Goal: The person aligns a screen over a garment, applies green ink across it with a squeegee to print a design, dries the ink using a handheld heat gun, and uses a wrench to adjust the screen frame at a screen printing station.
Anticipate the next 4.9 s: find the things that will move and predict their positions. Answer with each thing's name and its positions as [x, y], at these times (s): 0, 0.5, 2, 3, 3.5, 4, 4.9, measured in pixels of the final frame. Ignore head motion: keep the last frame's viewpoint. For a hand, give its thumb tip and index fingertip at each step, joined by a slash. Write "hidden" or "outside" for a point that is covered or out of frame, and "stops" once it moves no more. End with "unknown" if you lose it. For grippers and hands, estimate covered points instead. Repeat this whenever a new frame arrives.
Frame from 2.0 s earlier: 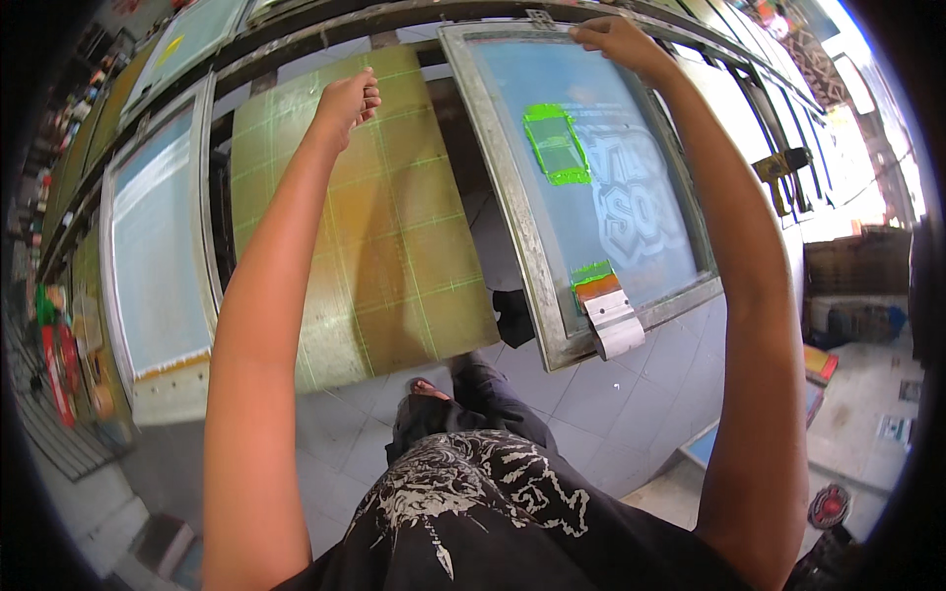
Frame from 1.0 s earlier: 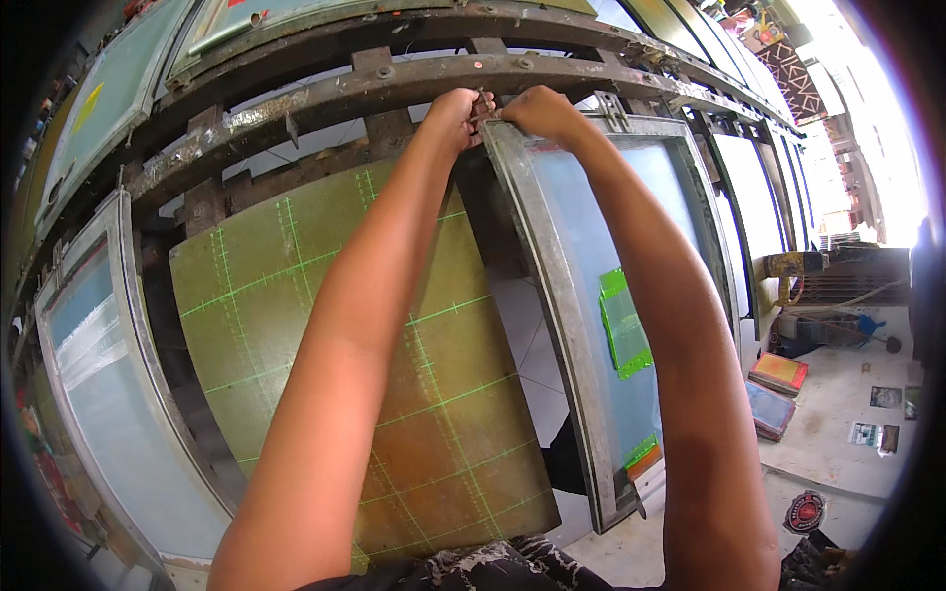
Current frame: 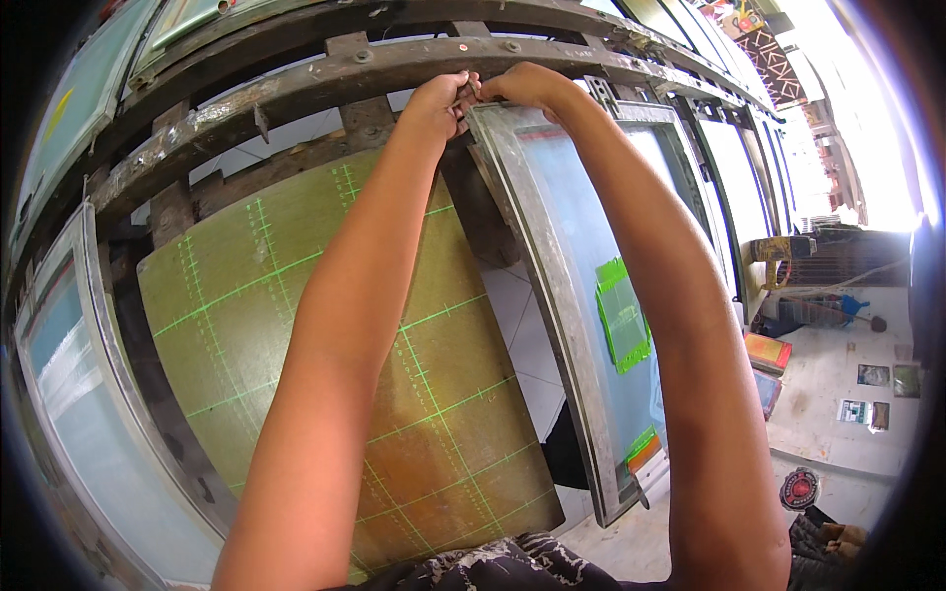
metal screen frame with blue mesh and green ink: [618, 263] [631, 281] [639, 284] [630, 294] [633, 275] stops
right hand: [480, 101]/[498, 102] [471, 96]/[479, 96] [467, 92]/[477, 88] [476, 97]/[485, 87] [487, 108]/[496, 101] stops

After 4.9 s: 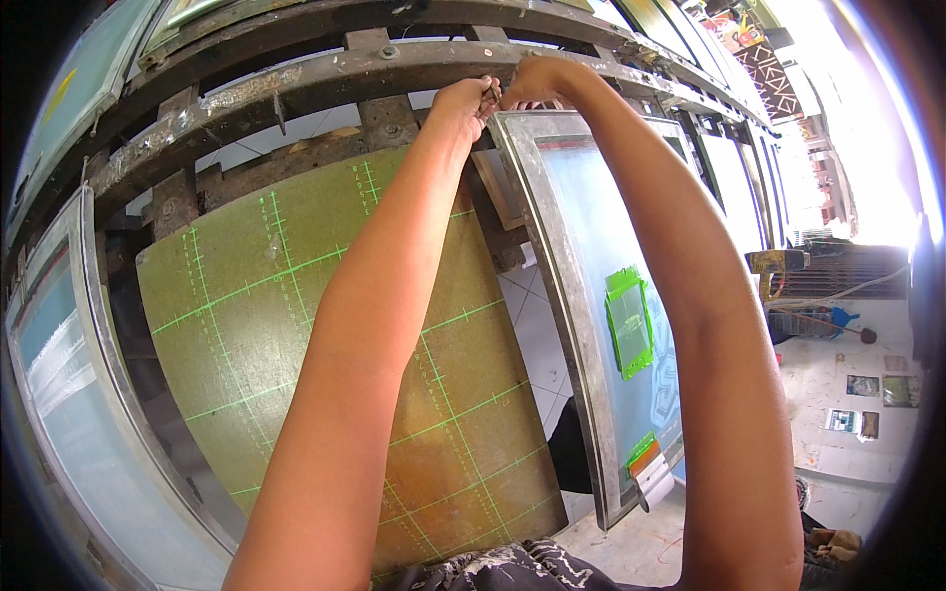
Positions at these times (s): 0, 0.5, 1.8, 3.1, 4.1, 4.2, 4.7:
metal screen frame with blue mesh and green ink: [633, 284] [633, 283] [583, 294] [592, 296] [597, 288] stops
left hand: [485, 74]/[495, 80] [487, 74]/[497, 80] [434, 60]/[442, 64] [442, 62]/[448, 67] [487, 100]/[488, 105] stops
right hand: [502, 110]/[511, 110] [506, 107]/[515, 105] [621, 491]/[610, 479] [639, 488]/[619, 476] [637, 477]/[617, 464] stops

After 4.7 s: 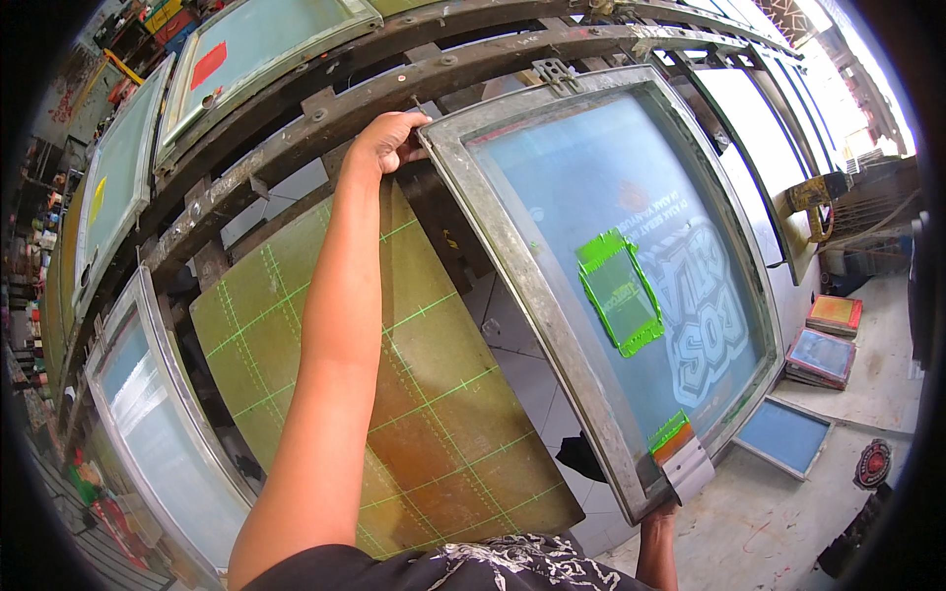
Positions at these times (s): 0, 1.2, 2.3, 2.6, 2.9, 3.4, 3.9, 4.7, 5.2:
metal screen frame with blue mesh and green ink: [633, 262] [638, 260] [662, 257] [662, 253] [672, 268] [653, 251] [659, 271] stops
left hand: [429, 119]/[430, 121] [428, 106]/[432, 120] [420, 98]/[427, 114] [412, 97]/[420, 113] [431, 99]/[442, 109] [407, 86]/[418, 107] outside/[282, 534] outside outside
right hand: [684, 464]/[665, 453] [778, 494]/[766, 500] [648, 70]/[662, 63] [643, 66]/[657, 57] [661, 63]/[673, 50] [834, 457]/[845, 433] [645, 432]/[644, 406] outside [158, 586]/[154, 579]

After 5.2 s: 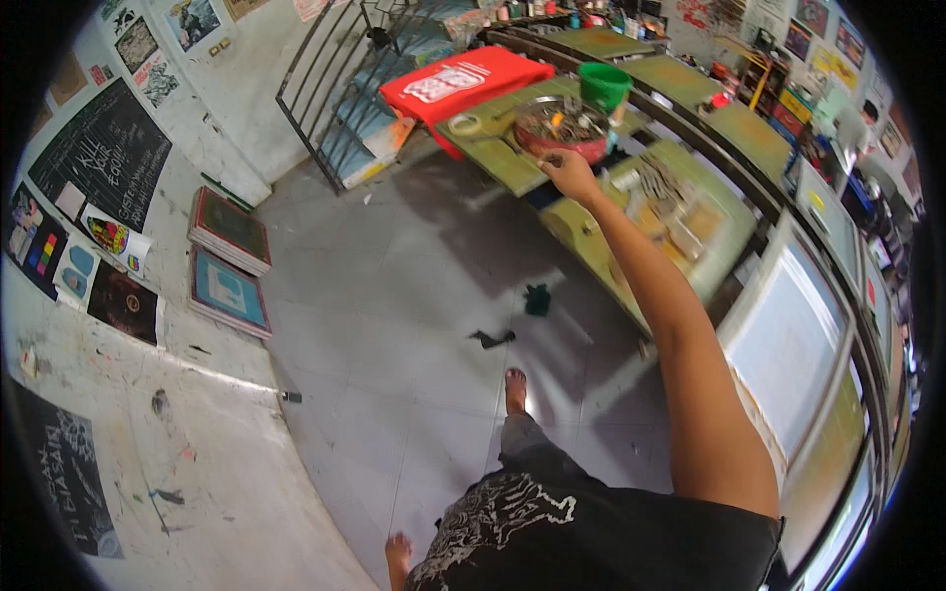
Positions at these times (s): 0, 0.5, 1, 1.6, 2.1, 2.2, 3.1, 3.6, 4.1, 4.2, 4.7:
metal screen frame with blue mesh and green ink: [843, 525] [843, 525] [843, 525] [843, 525] [843, 525] [843, 525] [843, 525] [843, 525] [824, 549] stops
small metal-handled squeegee with green ink: outside outside outside outside outside outside outside outside outside outside [816, 572]
dark open-ended wrench: hidden hidden [488, 99] [511, 360] outside outside hidden hidden hidden hidden hidden
left hand: [403, 526]/[407, 528] [396, 442]/[397, 447] [316, 351]/[319, 354] [381, 285]/[376, 285] [485, 431]/[481, 426] [514, 464]/[510, 460] outside outside/[791, 582] unknown
right hand: [547, 166]/[550, 164] [506, 119]/[508, 122] [498, 105]/[497, 102] [517, 375]/[524, 374] outside outside unknown

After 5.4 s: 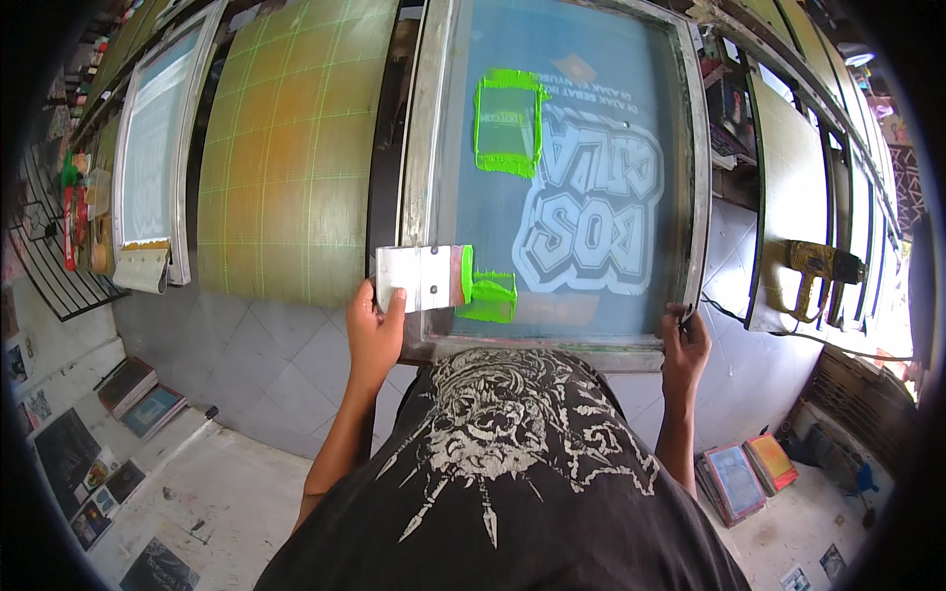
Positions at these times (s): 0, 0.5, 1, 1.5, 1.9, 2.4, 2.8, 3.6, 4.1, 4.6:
metal screen frame with blue mesh and green ink: [559, 170] [559, 154] [555, 140] [557, 130] [557, 130] [557, 130] [559, 141] [557, 155] stops
dark open-ended wrench: [683, 325] [677, 314] [688, 288] [719, 308] [722, 310] [737, 238] [724, 222] [735, 235] stops
left hand: [401, 292]/[396, 290] [403, 297]/[389, 283] [340, 232]/[350, 229] [351, 214]/[360, 209] [362, 191]/[366, 182] [381, 48]/[375, 46] outside outside outside outside
right hand: [670, 319]/[670, 310] [676, 295]/[670, 289] [683, 276]/[678, 271] [716, 290]/[713, 288] [718, 292]/[716, 292] [732, 227]/[732, 225] [715, 214]/[716, 214] stops

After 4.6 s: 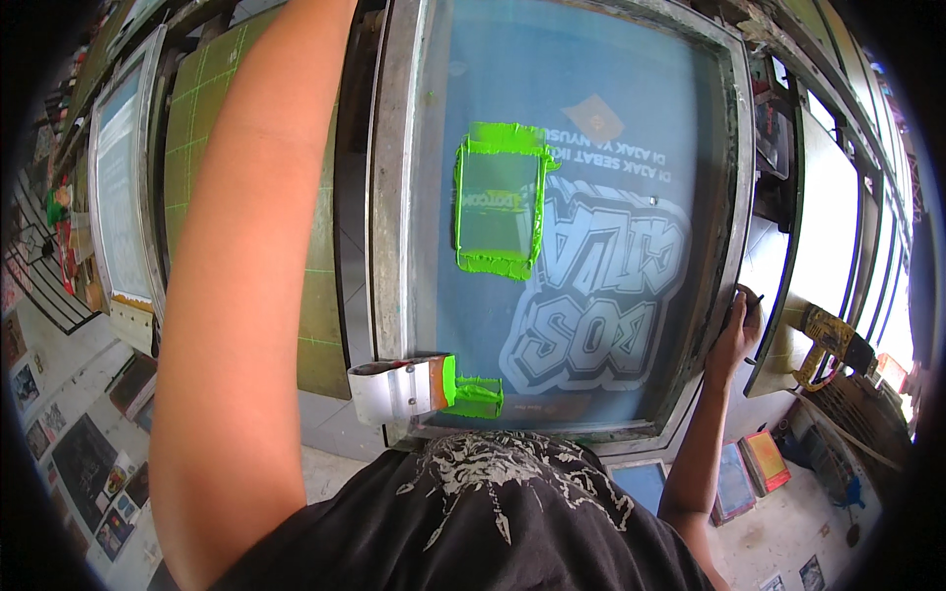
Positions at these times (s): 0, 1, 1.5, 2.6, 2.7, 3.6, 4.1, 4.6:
dark open-ended wrench: [754, 322] outside outside outside outside outside outside outside
right hand: [743, 295]/[737, 287] outside outside outside outside outside outside outside

